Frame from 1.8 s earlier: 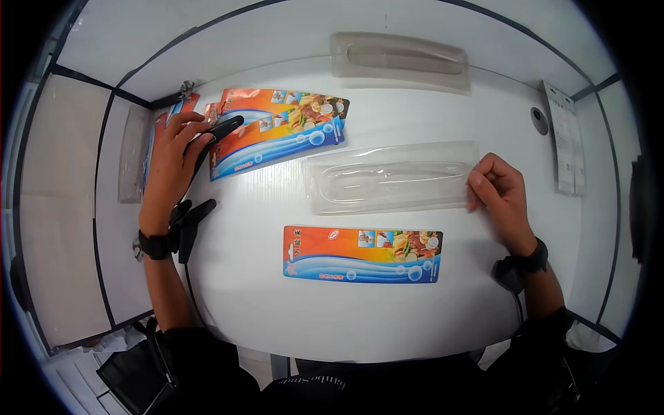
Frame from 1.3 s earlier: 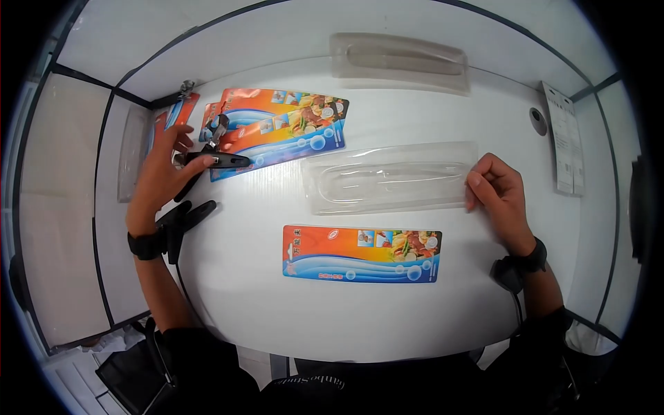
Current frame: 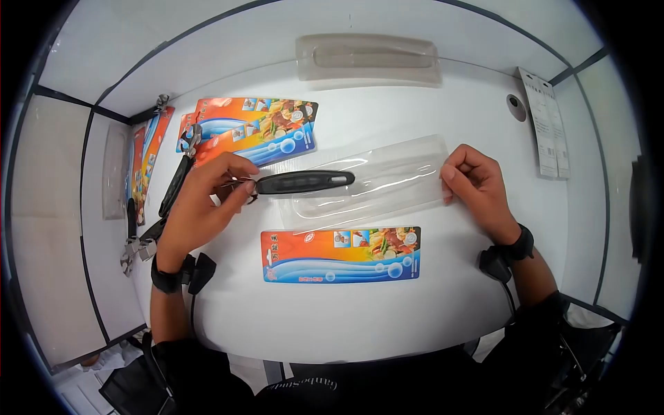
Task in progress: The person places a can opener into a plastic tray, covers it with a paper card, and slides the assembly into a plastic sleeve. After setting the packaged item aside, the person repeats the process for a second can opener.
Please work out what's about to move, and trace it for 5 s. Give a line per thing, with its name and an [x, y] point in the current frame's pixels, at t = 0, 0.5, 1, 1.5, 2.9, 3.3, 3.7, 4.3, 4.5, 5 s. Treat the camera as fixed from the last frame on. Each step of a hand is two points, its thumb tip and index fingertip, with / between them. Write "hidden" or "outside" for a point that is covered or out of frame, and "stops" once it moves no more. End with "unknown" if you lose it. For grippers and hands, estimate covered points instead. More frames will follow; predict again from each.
black-handled can opener: [288, 184] [316, 202] [324, 198] [347, 186] [422, 173] [416, 184] [416, 190] [415, 192] [413, 193] [412, 201]
clear plastic blister tray: [365, 185] [363, 185] [360, 185] [361, 181] [418, 173] [412, 185] [411, 192] [410, 195] [410, 196] [409, 204]
printed backing card: [341, 255] [341, 255] [341, 255] [342, 255] [285, 192] [271, 194] [258, 171] [269, 215] [267, 210] [265, 216]
left hand: [249, 189]/[253, 176] [280, 208]/[281, 197] [254, 218]/[231, 198] [269, 247]/[263, 233] [263, 234]/[272, 182] [281, 230]/[284, 166] [235, 190]/[248, 165] [290, 247]/[295, 181] [285, 244]/[295, 181] [283, 250]/[295, 187]
right hand: [443, 170]/[446, 178] [440, 174]/[444, 181] [439, 174]/[442, 182] [439, 172]/[442, 180] [492, 179]/[482, 191] [489, 185]/[479, 197] [487, 187]/[479, 199] [486, 191]/[480, 202] [485, 192]/[479, 203] [485, 196]/[478, 206]

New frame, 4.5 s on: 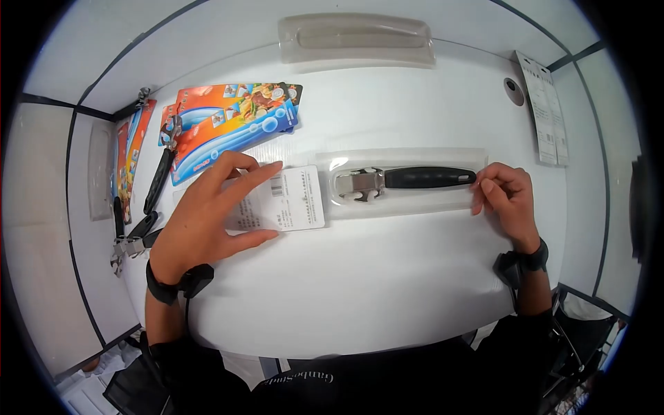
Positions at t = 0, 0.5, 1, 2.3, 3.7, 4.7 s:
black-handled can opener: [406, 179] [405, 189] [404, 190] [388, 204] [396, 190] [422, 190]
clear plastic blister tray: [403, 183] [402, 192] [401, 194] [385, 207] [389, 191] [388, 194]
printed backing card: [252, 201] [250, 208] [257, 218] [271, 216] [288, 197] [324, 199]
left hand: [270, 238]/[277, 170] [267, 244]/[278, 177] [273, 256]/[287, 187] [288, 246]/[300, 183] [232, 195]/[221, 179] [263, 241]/[254, 178]
right hand: [483, 179]/[476, 190] [483, 183]/[476, 194] [481, 183]/[474, 194] [463, 203]/[458, 212] [474, 190]/[454, 183] [472, 193]/[452, 183]

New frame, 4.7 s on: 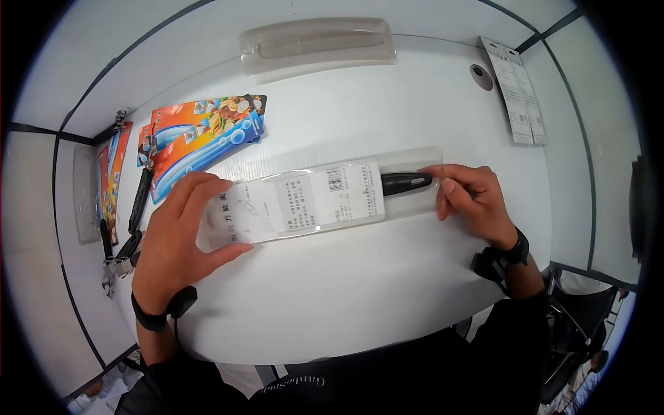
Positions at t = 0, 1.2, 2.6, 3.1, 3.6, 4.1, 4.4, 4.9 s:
clear plastic blister tray: [358, 192] [350, 215] [528, 88] hidden hidden hidden [515, 72] hidden
printed backing card: [295, 203] [341, 217] [530, 86] [528, 92] [522, 86] [523, 85] [518, 70] [474, 83]
left hand: [240, 249]/[225, 189] [258, 242]/[258, 227] [250, 223]/[260, 216] [250, 224]/[260, 218] stops
right hand: [443, 182]/[422, 174] [424, 205]/[423, 206] [554, 137]/[548, 134] [556, 141]/[553, 144] [526, 120]/[544, 104] [528, 108]/[545, 95] [524, 104]/[538, 90] [475, 107]/[495, 81]

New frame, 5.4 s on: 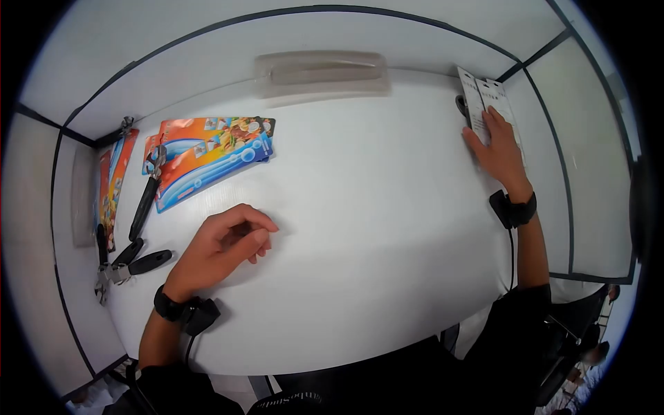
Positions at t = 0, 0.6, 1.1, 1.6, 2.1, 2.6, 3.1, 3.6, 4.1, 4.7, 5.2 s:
black-handled can opener: [116, 135] [116, 135] [116, 135] [116, 135] [118, 133] [134, 123] stops
clear plastic blister tray: [84, 198] [84, 198] [84, 198] [87, 191] [97, 175] [77, 124] [317, 152] [237, 115] [303, 168] [321, 191] [325, 114]
clear plastic blister tray: hidden hidden hidden [87, 192] [97, 175] [78, 124] [327, 147] [338, 135] [314, 162] [323, 190] [325, 114]
left hand: [263, 236]/[272, 233] [261, 245]/[268, 234] [109, 173]/[105, 159] [97, 202]/[73, 186] [94, 191]/[84, 183] [75, 148]/[74, 132] [306, 170]/[311, 143] [240, 137]/[244, 122] [313, 218]/[321, 162] [300, 238]/[314, 180] [266, 176]/[252, 116]
right hand: [469, 131]/[487, 113] [424, 139]/[424, 91] [344, 101]/[331, 92] [343, 123]/[329, 124] [342, 126]/[330, 128] [339, 128]/[326, 126] [342, 134]/[354, 135] [350, 121]/[353, 139] [320, 179]/[326, 184] [345, 201]/[325, 143] [366, 142]/[359, 85]

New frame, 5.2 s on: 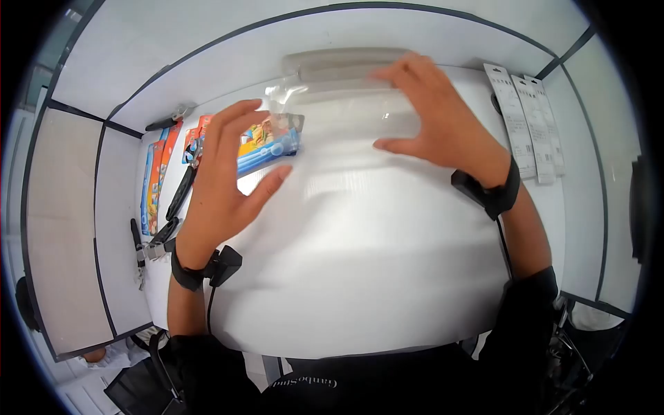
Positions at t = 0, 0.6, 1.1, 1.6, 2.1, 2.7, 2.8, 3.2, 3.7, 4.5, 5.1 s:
clear plastic blister tray: [344, 112] [326, 131] [337, 111] [374, 47] [361, 84] [342, 127] [337, 133] [321, 125] [355, 75] [358, 87] [378, 76]
clear plastic blister tray: [344, 112] [326, 134] [323, 128] [331, 147] [311, 111] [332, 129] [329, 136] [321, 127] [355, 75] [358, 87] [378, 76]
left hand: [284, 171]/[268, 116] [281, 158]/[276, 117] [249, 129]/[262, 117] [252, 130]/[274, 126] [246, 135]/[256, 120] [268, 153]/[281, 122] [267, 151]/[279, 123] [252, 139]/[268, 118] [244, 141]/[256, 128] [252, 149]/[259, 144] [233, 145]/[242, 141]
right hand: [387, 140]/[376, 83] [375, 157]/[359, 87] [382, 136]/[374, 71] [388, 107]/[398, 31] [397, 98]/[375, 67] [350, 235]/[322, 168] [363, 195]/[347, 146] [398, 86]/[394, 87] [433, 58]/[422, 56] [420, 78]/[420, 69] [432, 62]/[443, 50]

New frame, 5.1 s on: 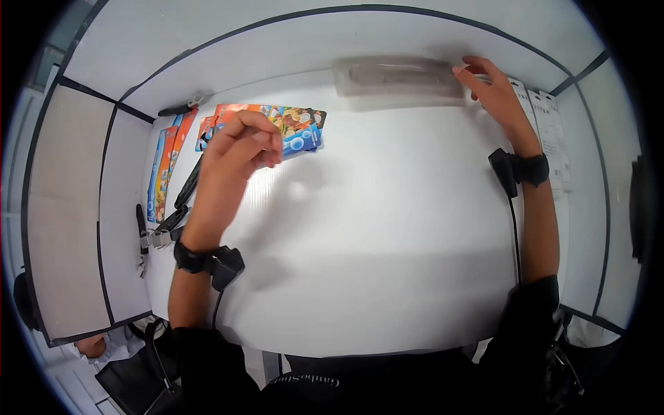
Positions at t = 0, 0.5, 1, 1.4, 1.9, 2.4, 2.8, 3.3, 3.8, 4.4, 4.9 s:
black-handled can opener: [190, 182] [196, 181] [201, 180] [257, 195] [258, 192] [259, 201] stops
stack of colorful backing cards: [265, 132] [260, 138] [307, 167] [343, 193] [341, 201] [365, 174] [374, 117] [388, 113] [375, 117] [368, 122] [346, 148]
stack of colorful backing cards: [167, 162] [167, 162] [167, 162] [167, 162] [166, 162] [164, 159] [168, 161] [140, 163] [175, 136] [302, 163] [339, 151]
black-handled can opener: [185, 107] [185, 107] [185, 107] [185, 107] [185, 107] [185, 108] [183, 110] [213, 107] [227, 132] stops
left hand: [259, 135]/[268, 132] [245, 173]/[242, 122] [323, 189]/[335, 140] [294, 160]/[295, 117] [187, 151]/[167, 134] [177, 149]/[152, 142] [179, 148]/[156, 139] [149, 146]/[136, 135] [146, 105]/[152, 92] [275, 107]/[287, 107] [360, 120]/[370, 97]
right hand: [456, 71]/[465, 60] [381, 141]/[377, 121] [389, 132]/[381, 128] [392, 129]/[385, 122] [373, 229]/[366, 171] [405, 204]/[402, 159] [406, 159]/[414, 106] [404, 120]/[393, 129] [401, 120]/[385, 136] [386, 141]/[374, 139] [357, 197]/[363, 160]

